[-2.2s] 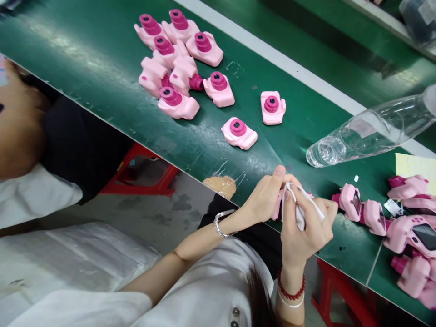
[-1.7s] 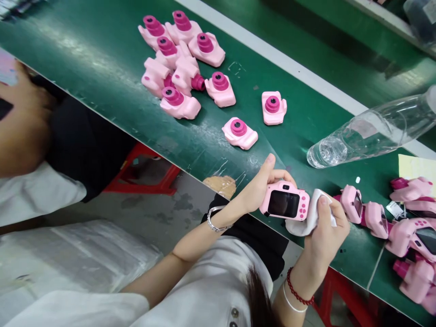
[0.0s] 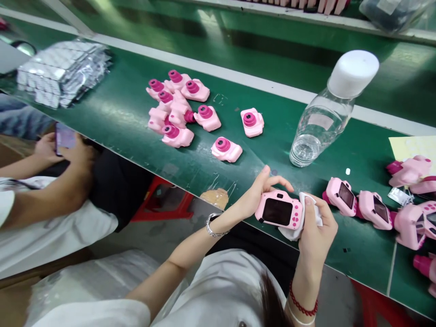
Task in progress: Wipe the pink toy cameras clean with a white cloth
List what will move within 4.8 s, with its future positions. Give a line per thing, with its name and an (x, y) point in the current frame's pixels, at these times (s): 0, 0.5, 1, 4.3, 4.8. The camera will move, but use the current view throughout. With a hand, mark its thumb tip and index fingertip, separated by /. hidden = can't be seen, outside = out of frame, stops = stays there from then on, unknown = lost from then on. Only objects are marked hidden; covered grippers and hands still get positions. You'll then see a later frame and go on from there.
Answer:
white cloth: (302, 218) (306, 220) (304, 218) (247, 127) (247, 162)
pink toy camera: (280, 211) (278, 212) (280, 215) (190, 107) (190, 110)
left hand: (273, 160)/(290, 194) (284, 166)/(293, 196) (293, 175)/(295, 203) (46, 80)/(66, 82) outside
right hand: (306, 197)/(302, 198) (309, 198)/(303, 198) (296, 201)/(293, 209) (237, 109)/(248, 117) unknown

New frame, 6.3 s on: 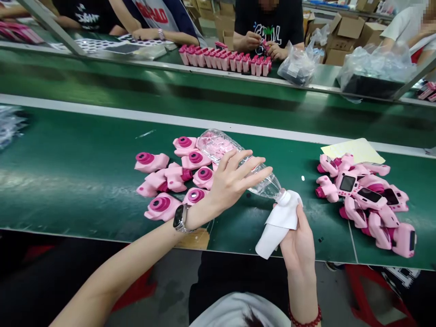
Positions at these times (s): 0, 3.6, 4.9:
white cloth: (279, 224) (293, 258) hidden
clear plastic bottle with white cap: (245, 168) (245, 155) (245, 155)
pink toy camera: (196, 197) hidden (174, 219)
right hand: (298, 201)/(290, 192) (290, 216)/(268, 230) unknown

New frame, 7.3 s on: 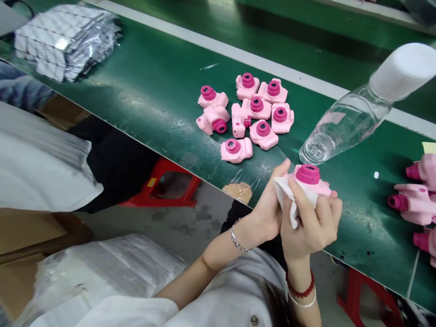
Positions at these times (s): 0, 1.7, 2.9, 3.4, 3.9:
white cloth: (293, 197) (323, 235) (300, 201) (333, 196) (321, 223)
pink toy camera: (310, 183) (267, 202) (304, 184) (296, 196) (307, 189)
left hand: (287, 163)/(320, 179) (257, 173)/(278, 194) (301, 174)/(303, 172) (297, 178)/(301, 172) (308, 171)/(303, 167)
right hand: (297, 191)/(291, 185) (339, 226)/(324, 226) (290, 194)/(288, 193) (328, 187)/(330, 190) (309, 213)/(316, 218)

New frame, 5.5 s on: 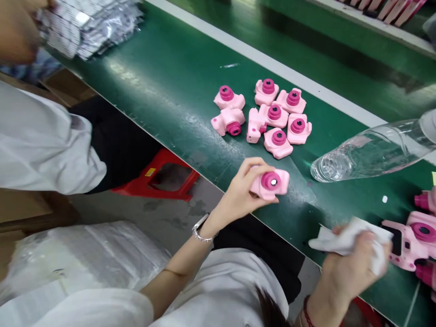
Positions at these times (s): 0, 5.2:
white cloth: (351, 239) (274, 170)
pink toy camera: (270, 183) (203, 186)
left hand: (279, 195)/(275, 169) (226, 159)/(259, 168)
right hand: (363, 226)/(359, 233) (261, 156)/(263, 165)

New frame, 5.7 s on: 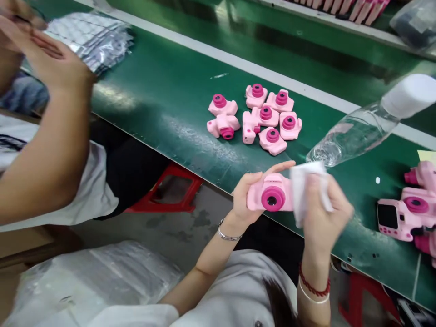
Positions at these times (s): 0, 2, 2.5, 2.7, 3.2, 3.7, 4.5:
white cloth: (309, 188) hidden hidden (276, 200) (275, 174) (303, 204) (305, 213)
pink toy camera: (271, 194) hidden (223, 185) (217, 175) (231, 184) (261, 199) (254, 180)

